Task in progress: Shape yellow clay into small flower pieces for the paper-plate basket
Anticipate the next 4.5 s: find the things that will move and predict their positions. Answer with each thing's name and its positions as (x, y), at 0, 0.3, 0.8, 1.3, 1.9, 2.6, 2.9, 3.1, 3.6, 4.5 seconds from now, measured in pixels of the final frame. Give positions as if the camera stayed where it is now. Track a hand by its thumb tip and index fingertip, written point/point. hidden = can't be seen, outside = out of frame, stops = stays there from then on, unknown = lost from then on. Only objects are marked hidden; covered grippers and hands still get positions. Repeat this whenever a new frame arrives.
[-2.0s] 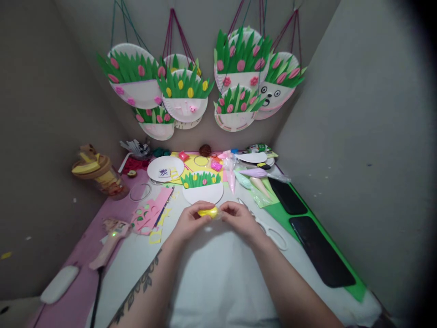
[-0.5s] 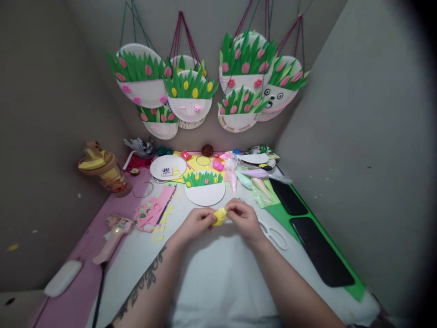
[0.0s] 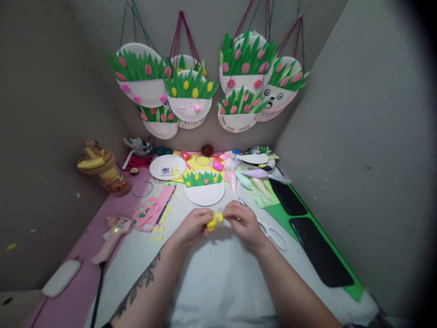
clear bag of yellow clay: (215, 220) (215, 220) (211, 214) (211, 216) (212, 217) (209, 216) (207, 214) (205, 211) (196, 201) (200, 202)
small piece of yellow clay: hidden hidden hidden hidden hidden hidden (222, 214) (227, 210) (222, 201) (219, 205)
magenta sculpting tool: hidden hidden (229, 215) (227, 216) hidden hidden hidden hidden hidden (230, 229)
left hand: (218, 213)/(217, 224) (214, 210)/(214, 223) (210, 206)/(207, 219) (209, 207)/(208, 219) (206, 208)/(209, 216) (206, 204)/(209, 213) (204, 202)/(207, 211) (202, 200)/(205, 209) (189, 192)/(194, 197) (197, 196)/(199, 198)
right hand: (227, 216)/(221, 221) (224, 213)/(223, 219) (224, 214)/(219, 213) (218, 218)/(214, 211) (214, 223)/(207, 214) (216, 218)/(214, 215) (220, 216)/(217, 214) (224, 213)/(222, 211) (224, 203)/(220, 198) (220, 200)/(215, 205)

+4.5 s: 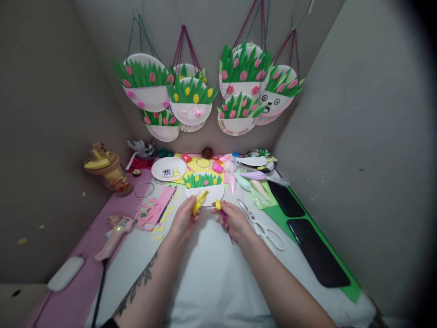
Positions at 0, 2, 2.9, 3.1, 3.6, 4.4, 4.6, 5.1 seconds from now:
clear bag of yellow clay: (199, 202) (215, 208) (211, 210) (210, 211) (197, 202) (202, 197) (210, 205) (210, 208)
small piece of yellow clay: (218, 205) (200, 215) hidden hidden hidden hidden hidden hidden
magenta sculpting tool: (228, 229) hidden (233, 210) hidden hidden hidden hidden hidden
left hand: (197, 196)/(198, 198) (198, 200)/(204, 198) (216, 216)/(215, 209) (215, 216)/(216, 211) (205, 202)/(204, 206) (198, 197)/(204, 201) (208, 204)/(212, 203) (213, 208)/(215, 206)
right hand: (219, 200)/(214, 205) (229, 203)/(225, 203) (220, 209)/(218, 204) (221, 210)/(216, 208) (255, 195)/(252, 194) (211, 218)/(206, 208) (233, 203)/(230, 197) (221, 211)/(218, 205)

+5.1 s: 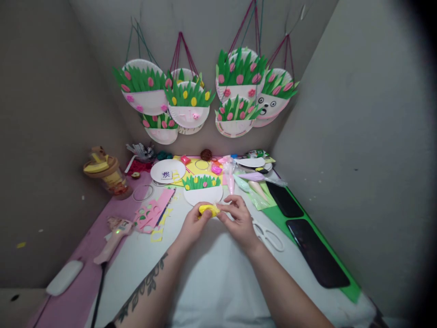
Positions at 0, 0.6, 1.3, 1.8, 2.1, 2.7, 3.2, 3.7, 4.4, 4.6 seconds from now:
clear bag of yellow clay: (208, 210) (212, 214) (210, 203) (214, 206) (215, 213) (213, 205) (215, 220) stops
magenta sculpting tool: hidden hidden (239, 209) (239, 209) (238, 213) (236, 221) hidden hidden hidden hidden
left hand: (211, 210)/(213, 208) (213, 211)/(215, 212) (208, 205)/(211, 208) (211, 208)/(210, 213) (216, 214)/(215, 219) (209, 205)/(210, 205) (210, 211)/(211, 211) (209, 213)/(209, 216) stops
right hand: (220, 213)/(216, 207) (225, 209)/(221, 203) (227, 205)/(227, 199) (229, 205)/(229, 208) (223, 214)/(226, 219) (223, 207)/(224, 204) (224, 211)/(224, 216) (221, 213)/(220, 215) stops

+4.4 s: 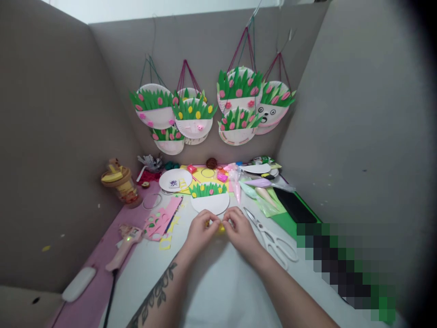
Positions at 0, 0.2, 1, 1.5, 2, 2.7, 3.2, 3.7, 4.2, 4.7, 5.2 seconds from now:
clear bag of yellow clay: (221, 227) (220, 225) (218, 221) (221, 219) hidden hidden (256, 205) stops
small piece of yellow clay: hidden hidden (202, 220) (202, 218) (203, 215) (209, 210) (215, 217) (223, 219) (222, 215) (218, 219) (222, 219)
magenta sculpting tool: hidden hidden hidden hidden hidden (250, 229) (220, 256) stops
left hand: (217, 221)/(218, 224) (216, 220)/(217, 224) (214, 217)/(215, 222) (213, 215)/(213, 216) (210, 214)/(206, 211) (210, 212)/(210, 204) (216, 215)/(218, 210) (223, 220)/(225, 218) (219, 217)/(218, 214) (219, 216)/(219, 212) (221, 218)/(220, 216)

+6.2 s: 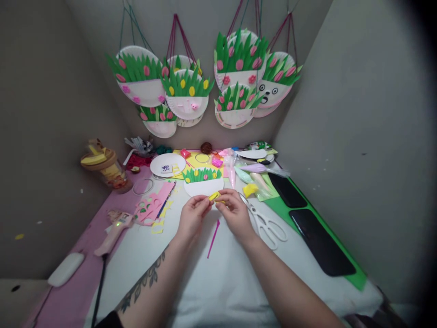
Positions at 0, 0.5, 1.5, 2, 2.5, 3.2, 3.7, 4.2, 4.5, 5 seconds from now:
small piece of yellow clay: (214, 197) (217, 209) (215, 199) (215, 203) (224, 198) (218, 201) (216, 200) (214, 199) (214, 200) (218, 203)
left hand: (209, 199)/(206, 198) (215, 202)/(212, 198) (213, 200)/(213, 196) (214, 202)/(213, 200) (203, 197)/(200, 196) (217, 204)/(216, 200) (208, 198)/(206, 196) (206, 197)/(204, 195) (212, 199)/(212, 195) (216, 204)/(213, 198)
right hand: (219, 202)/(217, 202) (220, 208)/(210, 195) (219, 202)/(218, 200) (217, 205)/(213, 202) (231, 197)/(230, 195) (219, 203)/(218, 199) (224, 200)/(226, 198) (225, 199)/(227, 198) (219, 202)/(220, 200) (220, 204)/(216, 202)

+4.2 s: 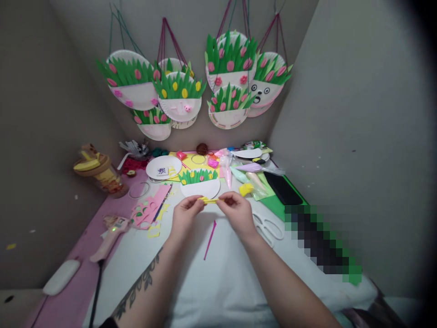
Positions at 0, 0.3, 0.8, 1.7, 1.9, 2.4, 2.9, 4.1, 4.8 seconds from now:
left hand: (201, 199)/(200, 196) (207, 200)/(207, 196) (212, 205)/(209, 200) (213, 206)/(212, 200) (212, 205)/(211, 201) (210, 203)/(212, 201) (210, 205)/(210, 196) (214, 208)/(215, 202) (203, 200)/(201, 199)
right hand: (220, 199)/(222, 199) (214, 203)/(216, 201) (215, 205)/(212, 203) (215, 203)/(213, 194) (215, 204)/(213, 204) (219, 203)/(216, 203) (217, 204)/(214, 202) (216, 205)/(210, 202) (217, 203)/(215, 204)

